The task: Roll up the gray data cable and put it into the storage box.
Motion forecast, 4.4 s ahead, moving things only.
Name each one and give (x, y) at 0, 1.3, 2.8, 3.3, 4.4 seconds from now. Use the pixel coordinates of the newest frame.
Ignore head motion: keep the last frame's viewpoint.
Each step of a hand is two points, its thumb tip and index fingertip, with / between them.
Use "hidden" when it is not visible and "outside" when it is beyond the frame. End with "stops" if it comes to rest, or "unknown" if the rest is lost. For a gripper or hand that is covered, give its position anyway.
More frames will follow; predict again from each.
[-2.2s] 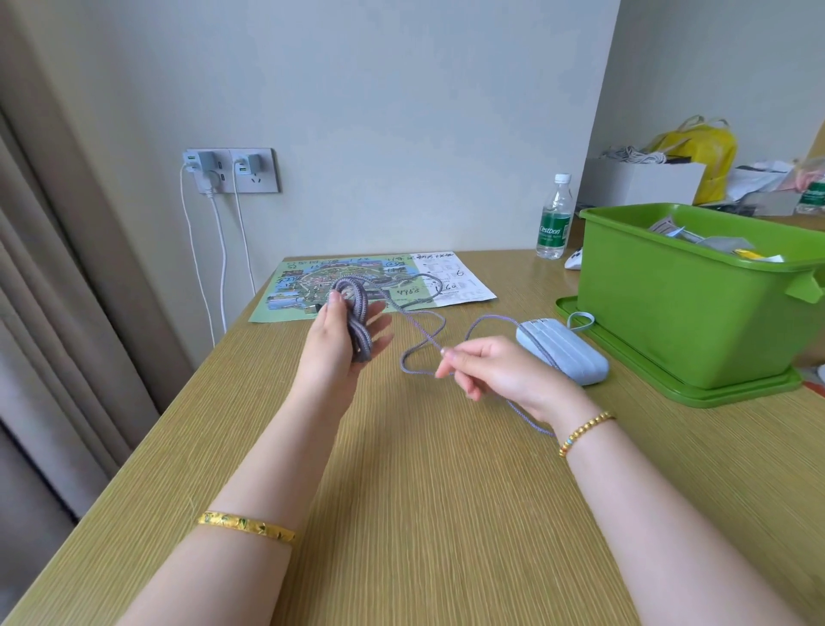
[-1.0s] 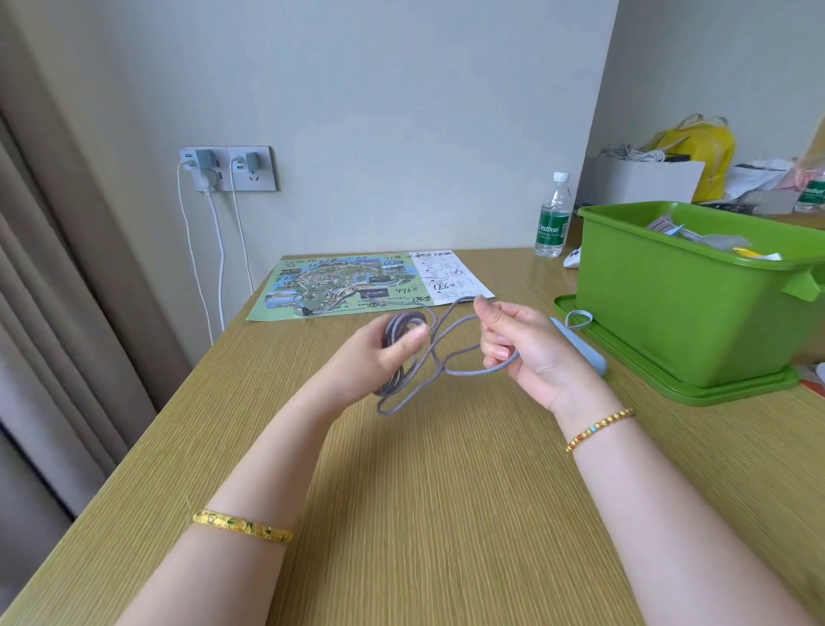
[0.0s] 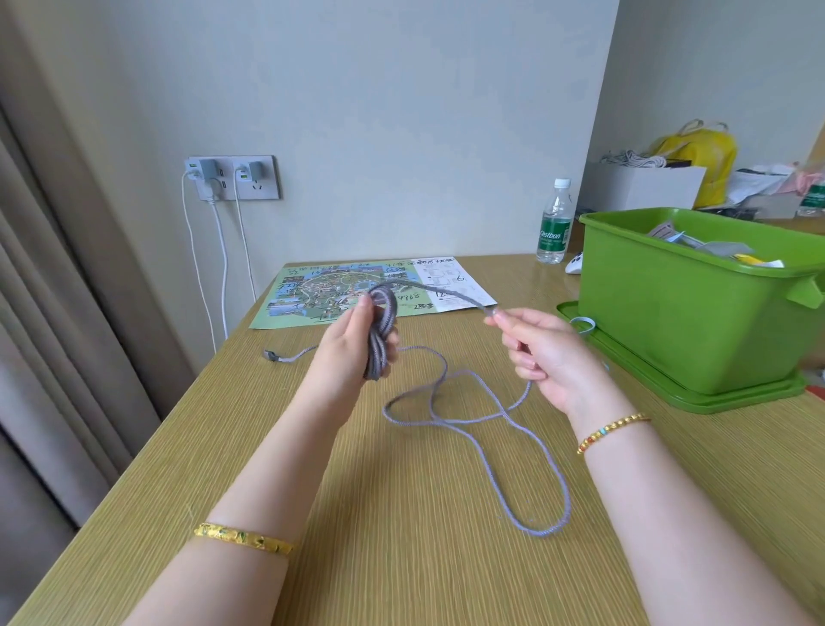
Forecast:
gray braided data cable: (382, 330) (392, 347) (382, 330) (360, 313) (428, 365)
left hand: (368, 295)/(391, 320) (390, 317)/(387, 346) (368, 302)/(401, 308) (332, 280)/(350, 288) (440, 343)/(439, 370)
right hand: (493, 316)/(485, 325) (451, 359)/(459, 376) (422, 367)/(416, 383) (433, 416)/(413, 404) (486, 315)/(473, 305)

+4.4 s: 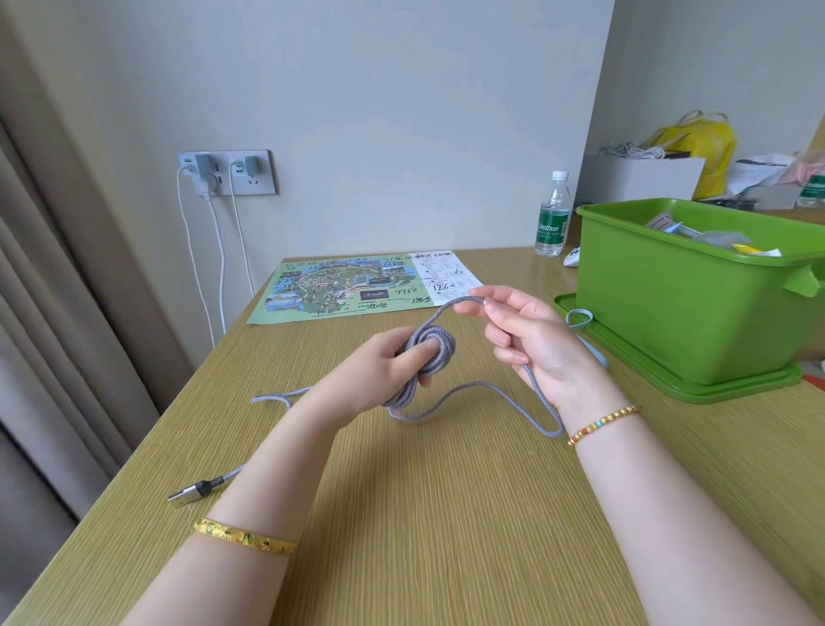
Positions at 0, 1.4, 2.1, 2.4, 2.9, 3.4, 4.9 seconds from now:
gray braided data cable: (424, 358) (352, 310) (430, 357) (430, 353) (392, 320) (379, 314) (411, 349)
left hand: (437, 336)/(435, 363) (337, 281)/(350, 296) (437, 349)/(442, 356) (445, 339)/(452, 352) (386, 293)/(408, 308) (355, 287)/(392, 297) (415, 331)/(405, 359)
right hand: (483, 307)/(469, 297) (443, 329)/(464, 343) (459, 311)/(449, 316) (445, 327)/(449, 339) (472, 308)/(462, 324) (418, 366)/(420, 397) (468, 316)/(463, 315)

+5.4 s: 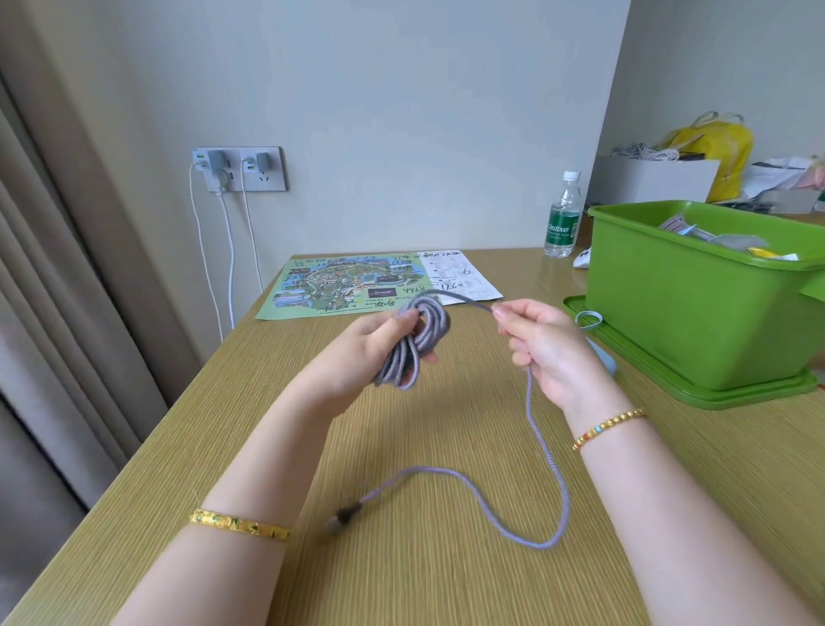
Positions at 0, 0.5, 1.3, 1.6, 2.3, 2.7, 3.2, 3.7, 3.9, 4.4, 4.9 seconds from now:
gray braided data cable: (412, 338) (385, 321) (422, 362) (439, 376) (388, 322) (373, 311) (363, 311) (414, 347) (419, 352) (433, 365) (437, 359)
left hand: (413, 310)/(431, 338) (363, 295)/(397, 303) (442, 342)/(442, 346) (450, 370)/(460, 370) (373, 293)/(405, 305) (350, 285)/(388, 285) (339, 277)/(358, 291) (437, 337)/(418, 331) (450, 361)/(428, 335) (444, 364)/(455, 349) (448, 356)/(440, 353)
right hand: (493, 311)/(491, 314) (424, 369)/(415, 388) (460, 327)/(457, 329) (453, 324)/(462, 328) (462, 337)/(449, 344) (435, 365)/(421, 382) (443, 348)/(463, 371) (482, 318)/(468, 319) (485, 312)/(469, 310) (448, 341)/(440, 329) (450, 341)/(449, 349)

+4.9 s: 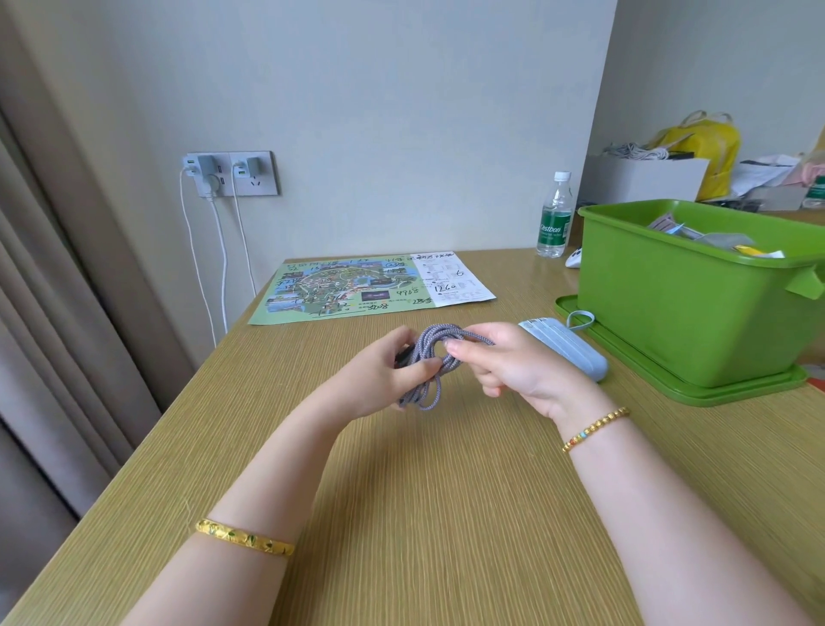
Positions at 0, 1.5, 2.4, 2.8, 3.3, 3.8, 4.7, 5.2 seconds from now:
gray braided data cable: (428, 361) (430, 362) (410, 330) (366, 328) (420, 367) (461, 389) (484, 358) (450, 359)
left hand: (439, 359)/(431, 355) (432, 348)/(445, 355) (399, 318)/(411, 311) (356, 323)/(368, 320) (418, 346)/(407, 357) (451, 376)/(461, 389) (460, 373)/(473, 335) (451, 337)/(460, 336)
right hand: (440, 344)/(440, 351) (449, 361)/(458, 385) (468, 326)/(475, 350) (412, 350)/(426, 375) (437, 346)/(425, 346) (437, 333)/(428, 336) (478, 331)/(476, 334) (465, 312)/(466, 319)

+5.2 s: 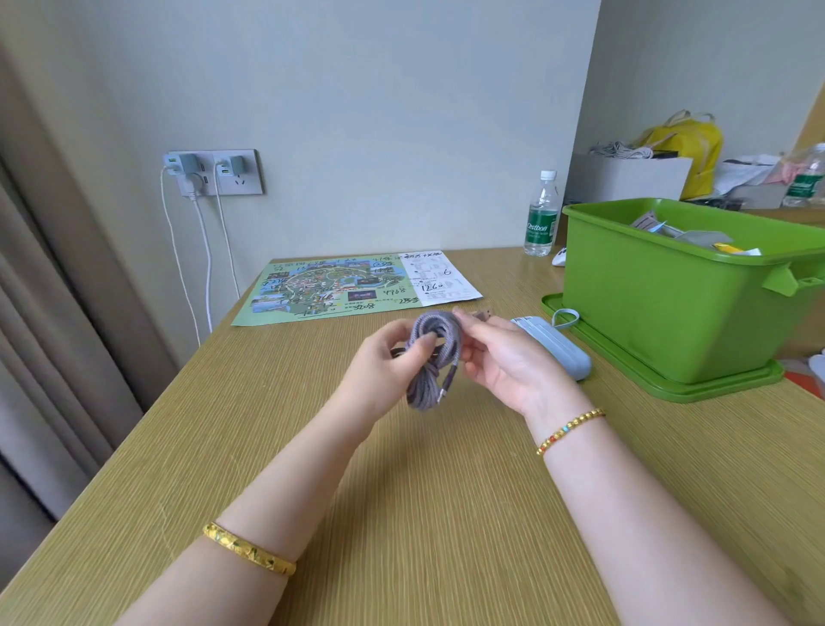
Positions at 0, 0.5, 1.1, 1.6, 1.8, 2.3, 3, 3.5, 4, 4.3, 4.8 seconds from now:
gray braided data cable: (433, 359) (424, 355) (424, 349) (362, 330) (379, 332) (387, 349) (402, 349) (437, 340) (378, 349) (398, 358) (410, 347)
left hand: (434, 337)/(443, 335) (421, 332)/(444, 322) (412, 330)/(439, 319) (353, 313)/(371, 314) (363, 319)/(382, 317) (383, 328)/(390, 332) (429, 337)/(415, 312) (468, 326)/(450, 309) (384, 327)/(383, 334) (401, 337)/(415, 327) (408, 334)/(434, 309)
right hand: (449, 311)/(450, 318) (446, 311)/(440, 311) (442, 324)/(444, 333) (421, 317)/(420, 325) (434, 313)/(429, 318) (389, 341)/(414, 361) (441, 314)/(438, 335) (479, 313)/(469, 329) (414, 338)/(402, 355) (393, 364)/(414, 391) (395, 345)/(424, 366)

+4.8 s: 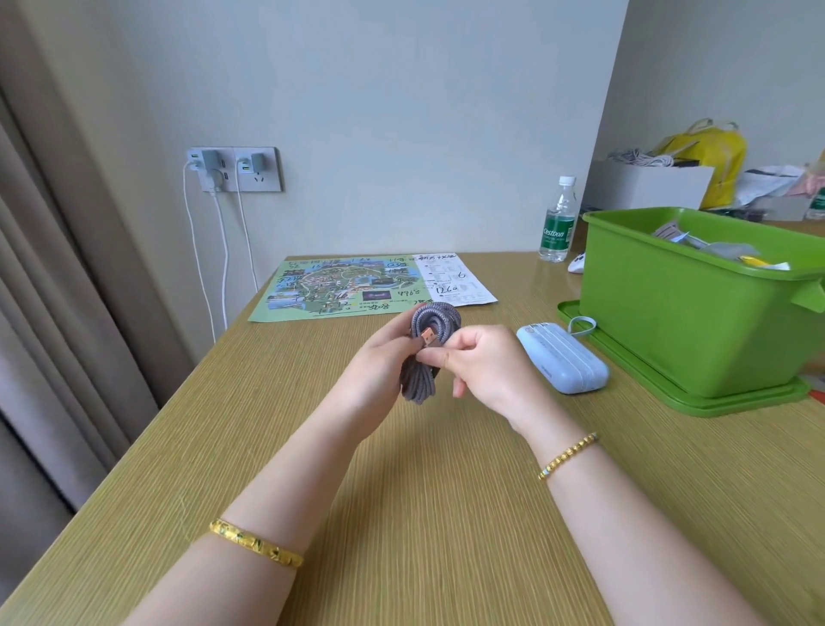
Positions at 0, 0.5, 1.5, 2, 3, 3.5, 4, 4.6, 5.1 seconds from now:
gray braided data cable: (428, 350) (429, 349) (433, 354) (430, 349) (438, 352) (446, 354) (428, 347) (677, 178) (754, 241)
left hand: (427, 336)/(454, 312) (432, 331)/(440, 327) (423, 335)/(441, 325) (426, 333)/(435, 313) (433, 344)/(454, 314) (421, 337)/(444, 296) (418, 328)/(436, 332) (666, 201)/(651, 193) (759, 246)/(724, 270)
right hand: (414, 347)/(441, 369) (430, 343)/(454, 344) (428, 339)/(427, 328) (423, 337)/(425, 325) (435, 338)/(426, 323) (441, 336)/(432, 330) (444, 333)/(435, 314) (676, 199)/(695, 177) (794, 261)/(777, 263)

